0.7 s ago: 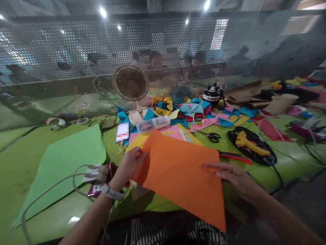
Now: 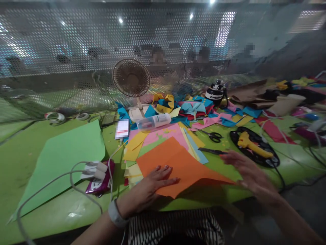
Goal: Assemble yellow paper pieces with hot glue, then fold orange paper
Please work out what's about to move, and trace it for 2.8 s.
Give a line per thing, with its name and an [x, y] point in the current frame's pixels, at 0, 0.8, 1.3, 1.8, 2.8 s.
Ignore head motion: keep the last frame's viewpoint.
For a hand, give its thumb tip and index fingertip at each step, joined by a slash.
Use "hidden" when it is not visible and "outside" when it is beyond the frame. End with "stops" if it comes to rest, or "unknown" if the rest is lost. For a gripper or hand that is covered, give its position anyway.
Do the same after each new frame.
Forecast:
orange paper sheet: [178, 169] [181, 175] [183, 182] [173, 165] [166, 165]
left hand: [170, 199]/[180, 181] [164, 202]/[176, 181] [141, 195]/[153, 184] [152, 196]/[151, 182] [165, 200]/[157, 170]

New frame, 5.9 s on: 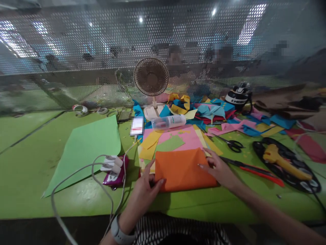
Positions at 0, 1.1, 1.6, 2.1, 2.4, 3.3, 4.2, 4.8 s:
left hand: [163, 178]/[156, 161] [190, 204]/[188, 174] [189, 200]/[188, 173] [188, 198]/[187, 171] [188, 197]/[188, 171] [187, 204]/[187, 174] outside/[185, 186] outside/[177, 189]
right hand: [201, 163]/[199, 151] [201, 165]/[196, 161] [201, 163]/[196, 159] [202, 160]/[198, 157] [202, 159]/[197, 157] [181, 199]/[183, 167] [200, 201]/[198, 172] [175, 194]/[189, 196]

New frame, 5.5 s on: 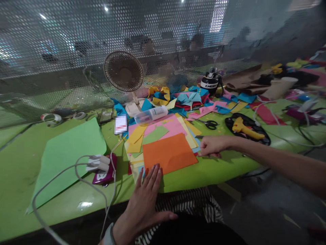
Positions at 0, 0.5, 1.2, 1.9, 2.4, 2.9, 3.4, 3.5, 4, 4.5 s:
orange paper sheet: [169, 154] [167, 153] [168, 156] [162, 154] [161, 153] [161, 153] [160, 152] [159, 150] [160, 144] [160, 144]
red and black utility knife: [206, 137] [206, 137] [206, 137] [217, 139] [205, 133] [200, 136] [196, 143] [194, 139] [195, 140] [196, 143]
left hand: [172, 213]/[164, 170] [184, 168]/[174, 179] [153, 179]/[139, 194] [177, 174]/[175, 150] [174, 171]/[173, 149] unknown
right hand: [196, 158]/[208, 158] [183, 167]/[194, 163] [184, 166]/[194, 164] [220, 140]/[216, 136] [211, 139]/[207, 133] [205, 143]/[199, 138] [198, 149]/[193, 144] [196, 145]/[191, 141] [200, 142]/[193, 138] [200, 145]/[193, 139]

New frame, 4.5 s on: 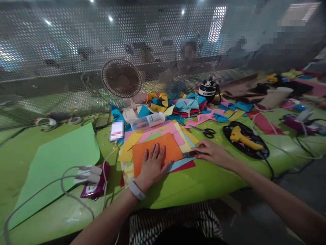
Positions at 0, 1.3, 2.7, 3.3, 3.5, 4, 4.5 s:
red and black utility knife: [194, 154] [191, 161] [182, 165] [181, 164] [183, 165] [178, 166] [173, 170]
left hand: [172, 163]/[165, 147] [165, 158]/[162, 145] unknown
right hand: [198, 156]/[191, 149] [197, 163]/[191, 155] [186, 167]/[182, 162] [185, 166]/[181, 160] [186, 166]/[182, 161] [180, 168]/[177, 162] [177, 170]/[173, 166]

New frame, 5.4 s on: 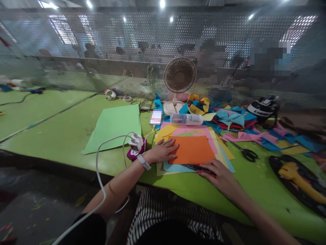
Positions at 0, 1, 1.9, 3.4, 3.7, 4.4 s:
orange paper sheet: [190, 150] [190, 151] [191, 150] [192, 146] [207, 136] [198, 137]
red and black utility knife: [201, 169] [192, 173] [257, 178] stops
left hand: [177, 157]/[179, 146] [177, 159]/[180, 146] [176, 155]/[181, 145] [177, 154]/[187, 150] [177, 138]/[173, 123] [182, 146]/[182, 144]
right hand: [201, 172]/[198, 165] [192, 177]/[187, 170] [209, 141]/[209, 137] [208, 155]/[199, 155] [227, 137]/[223, 134] [220, 140]/[216, 141]

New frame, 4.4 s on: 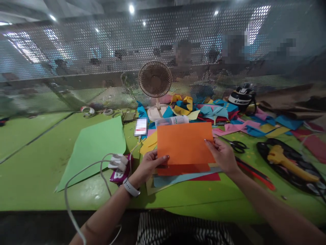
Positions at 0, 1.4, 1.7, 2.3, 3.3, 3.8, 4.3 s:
orange paper sheet: [185, 144] [176, 154] [176, 153] [175, 152] stops
left hand: [169, 158]/[170, 155] [171, 160]/[166, 167] [172, 157]/[167, 162] [170, 155]/[165, 160] [169, 156]/[162, 161] stops
right hand: [206, 143]/[204, 144] [192, 162]/[187, 150] [184, 188]/[178, 162] [185, 191]/[179, 162] [185, 189]/[180, 159] [184, 183]/[179, 159] [185, 180]/[180, 157]

